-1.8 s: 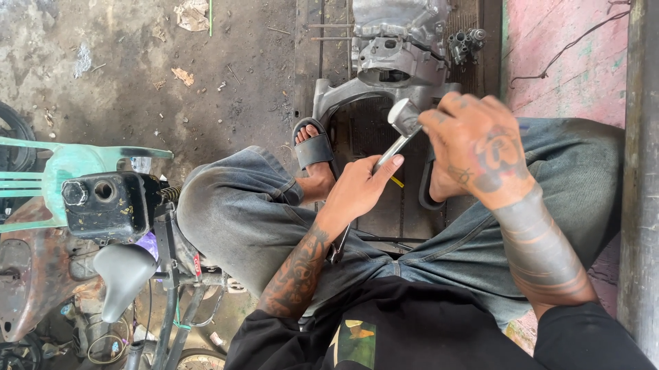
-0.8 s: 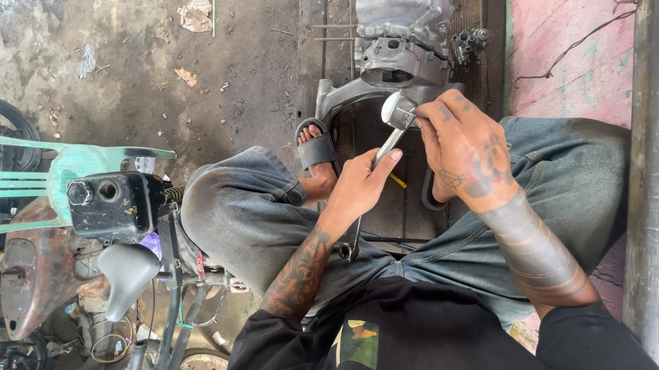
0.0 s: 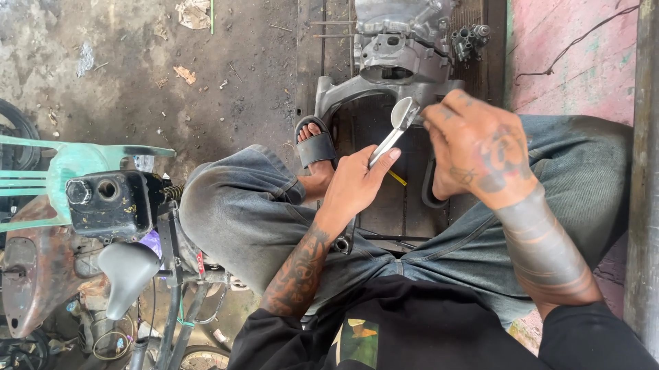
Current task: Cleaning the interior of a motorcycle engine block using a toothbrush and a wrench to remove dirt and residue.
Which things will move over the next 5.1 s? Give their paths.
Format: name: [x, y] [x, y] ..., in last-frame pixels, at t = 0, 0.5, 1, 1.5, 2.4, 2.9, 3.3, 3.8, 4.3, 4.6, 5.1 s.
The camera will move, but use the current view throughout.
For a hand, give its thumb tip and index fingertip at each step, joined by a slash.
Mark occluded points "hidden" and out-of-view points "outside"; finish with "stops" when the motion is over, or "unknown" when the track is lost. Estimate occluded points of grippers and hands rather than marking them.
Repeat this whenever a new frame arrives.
thin dark metal scraper blade: [420, 122] [424, 124] [425, 125] [428, 123] [470, 81] [446, 97] [447, 104] [431, 112] [426, 123] [428, 119] [414, 122]
left hand: [389, 150]/[385, 166] [396, 151]/[373, 177] [398, 152]/[374, 178] [398, 153]/[375, 178] [388, 146]/[363, 172] [383, 148]/[380, 168] [382, 148]/[379, 170] [385, 151]/[382, 173] [385, 152]/[379, 174] [383, 150]/[378, 173] [383, 151]/[374, 181]
right hand: [430, 123]/[427, 121] [436, 126]/[435, 123] [442, 128]/[447, 138] [447, 151]/[451, 144] [481, 84]/[476, 76] [458, 99]/[454, 99] [451, 108]/[444, 108] [446, 112]/[440, 116] [435, 120]/[437, 129] [432, 118]/[441, 127] [422, 125]/[423, 128]

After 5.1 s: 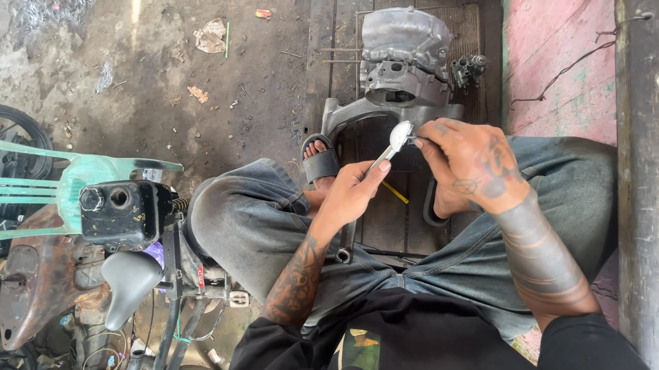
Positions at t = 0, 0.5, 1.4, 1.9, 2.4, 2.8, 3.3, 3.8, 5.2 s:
chrome wrench with large socket: [375, 166] [377, 166] [381, 160] [381, 163] [382, 162] [385, 163] [388, 167] [390, 167] [386, 161]
thin dark metal scraper blade: [415, 137] [418, 135] [417, 127] [415, 134] [415, 133] [411, 140] [418, 135] [414, 135] [447, 121]
right hand: [422, 140]/[423, 143] [428, 136]/[431, 138] [425, 130]/[429, 136] [422, 137]/[428, 144] [423, 137]/[423, 141] [420, 139]/[423, 149] [425, 136]/[428, 143] [420, 141]/[425, 147] [448, 119]/[467, 133]

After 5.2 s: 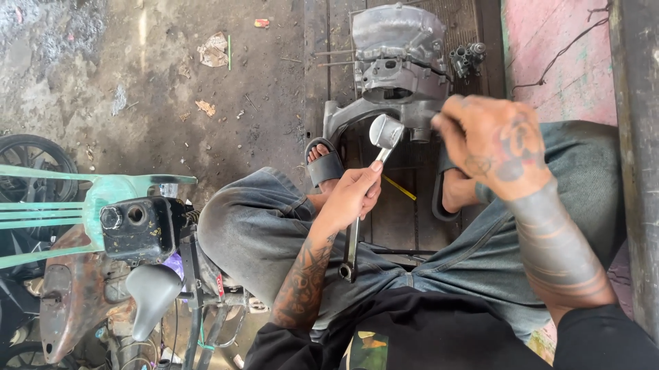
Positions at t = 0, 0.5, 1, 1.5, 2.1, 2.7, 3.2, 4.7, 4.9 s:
chrome wrench with large socket: [378, 162] [385, 166] [380, 162] [378, 163] [377, 162] [317, 146] [318, 142] [318, 112] [320, 99]
thin dark metal scraper blade: [435, 118] [399, 141] [404, 134] [402, 131] [407, 129] [374, 149] [403, 154] [383, 200] [383, 200]
yellow-handled brush: [398, 187] [398, 187] [398, 187] [398, 187] [398, 187] [398, 187] [398, 187] outside [400, 42]
left hand: [380, 163]/[370, 196] [389, 164]/[378, 199] [384, 162]/[378, 195] [383, 162]/[377, 195] [380, 162]/[374, 196] [318, 145]/[331, 178] [314, 146]/[332, 160] [316, 104]/[334, 112] [320, 87]/[335, 95]
right hand: [435, 116]/[455, 128] [409, 140]/[418, 158] [409, 140]/[418, 154] [411, 132]/[421, 153] [415, 128]/[424, 151] [381, 156]/[383, 166] [412, 163]/[415, 151] [450, 37]/[437, 73] [426, 81]/[394, 62]

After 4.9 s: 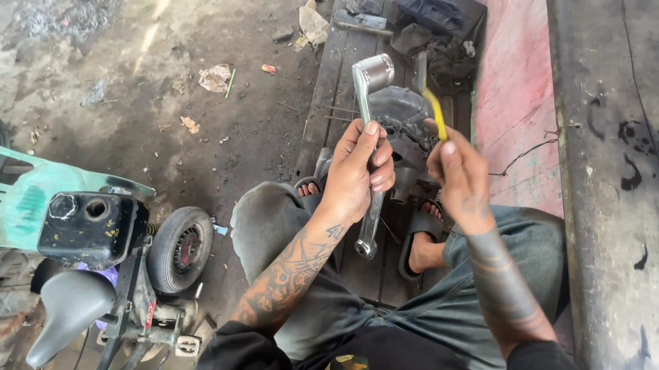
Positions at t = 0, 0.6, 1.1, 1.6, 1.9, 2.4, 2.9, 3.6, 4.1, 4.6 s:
chrome wrench with large socket: [369, 136] [378, 153] [384, 157] [407, 170] [390, 175] [369, 176] [371, 178] [375, 181] [383, 187] [380, 185]
yellow-handled brush: [437, 111] [410, 132] [421, 138] [485, 123] [463, 126] [440, 147] [463, 140] [455, 145] [447, 147] [439, 166]
left hand: [372, 126]/[381, 136] [382, 146]/[390, 157] [386, 150]/[396, 164] [415, 174]/[409, 192] [397, 180]/[396, 193] [374, 180]/[368, 204] [378, 179]/[369, 203] [380, 181]/[369, 207] [388, 190]/[375, 213] [385, 187]/[372, 210]
right hand: [451, 143]/[425, 124] [432, 176]/[426, 140] [454, 185]/[440, 149] [502, 170]/[506, 128] [489, 168]/[483, 130] [467, 164]/[454, 149] [484, 141]/[487, 155] [477, 145]/[478, 147] [460, 146]/[472, 153] [460, 163]/[456, 164]

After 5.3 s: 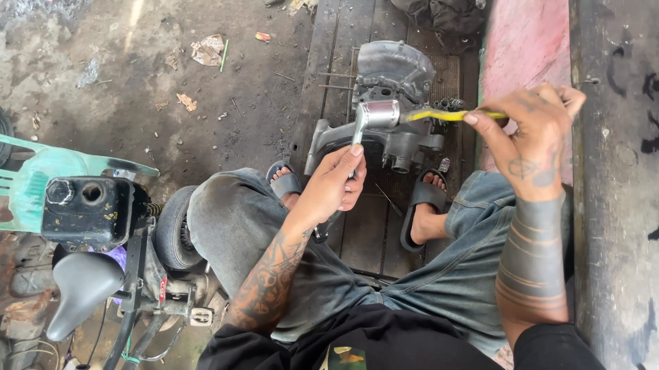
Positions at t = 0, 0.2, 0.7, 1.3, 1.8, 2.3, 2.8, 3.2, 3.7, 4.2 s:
chrome wrench with large socket: [355, 146] [355, 148] [354, 150] [343, 159] [344, 162] [344, 158] [345, 159] [344, 159] [347, 162] [348, 164]
yellow-handled brush: [448, 115] [443, 118] [424, 120] [395, 120] [393, 124] [387, 122] [386, 123] [386, 122] [390, 126] [393, 123]
left hand: [360, 146]/[359, 176] [359, 146]/[358, 176] [357, 147]/[358, 178] [336, 141]/[349, 172] [333, 138]/[347, 170] [338, 133]/[350, 164] [338, 134]/[352, 163] [337, 134]/[349, 164] [339, 137]/[352, 166] [341, 139]/[354, 169]
right hand: [463, 112]/[478, 113] [462, 117]/[472, 113] [446, 121]/[443, 120] [424, 132]/[422, 140] [424, 139]/[425, 150] [414, 135]/[415, 146] [409, 138]/[411, 150] [413, 138]/[414, 152] [421, 140]/[419, 154] [422, 139]/[421, 153]

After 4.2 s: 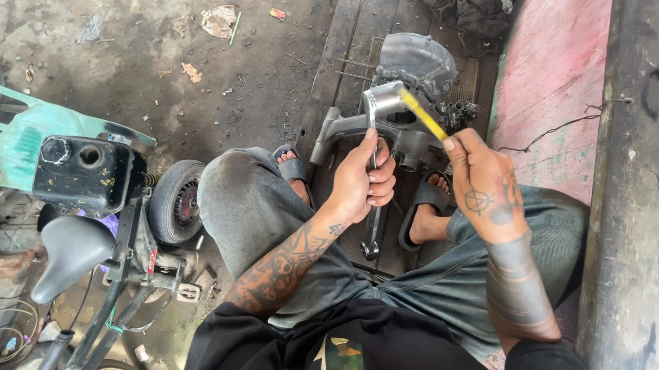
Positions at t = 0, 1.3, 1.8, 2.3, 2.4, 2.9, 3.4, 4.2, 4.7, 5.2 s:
chrome wrench with large socket: [373, 156] [372, 154] [367, 152] [366, 149] [361, 150] [368, 151] [397, 153] stops
yellow-handled brush: [425, 118] [437, 120] [459, 104] [413, 122] [415, 116] [427, 115] [473, 129] [462, 144] [474, 140] [473, 137]
left hand: [369, 129]/[378, 161] [372, 130]/[377, 166] [364, 127]/[371, 162] [364, 127]/[374, 160] [356, 124]/[368, 157] [365, 129]/[374, 164] [402, 147]/[394, 183] [407, 151]/[395, 183] stops
right hand: [454, 139]/[449, 153] [463, 137]/[460, 149] [487, 126]/[485, 139] [440, 141]/[434, 151] [443, 140]/[438, 148] [453, 136]/[440, 150] [476, 127]/[516, 144] [457, 142]/[500, 144] [470, 145]/[509, 132] [476, 142]/[514, 135]

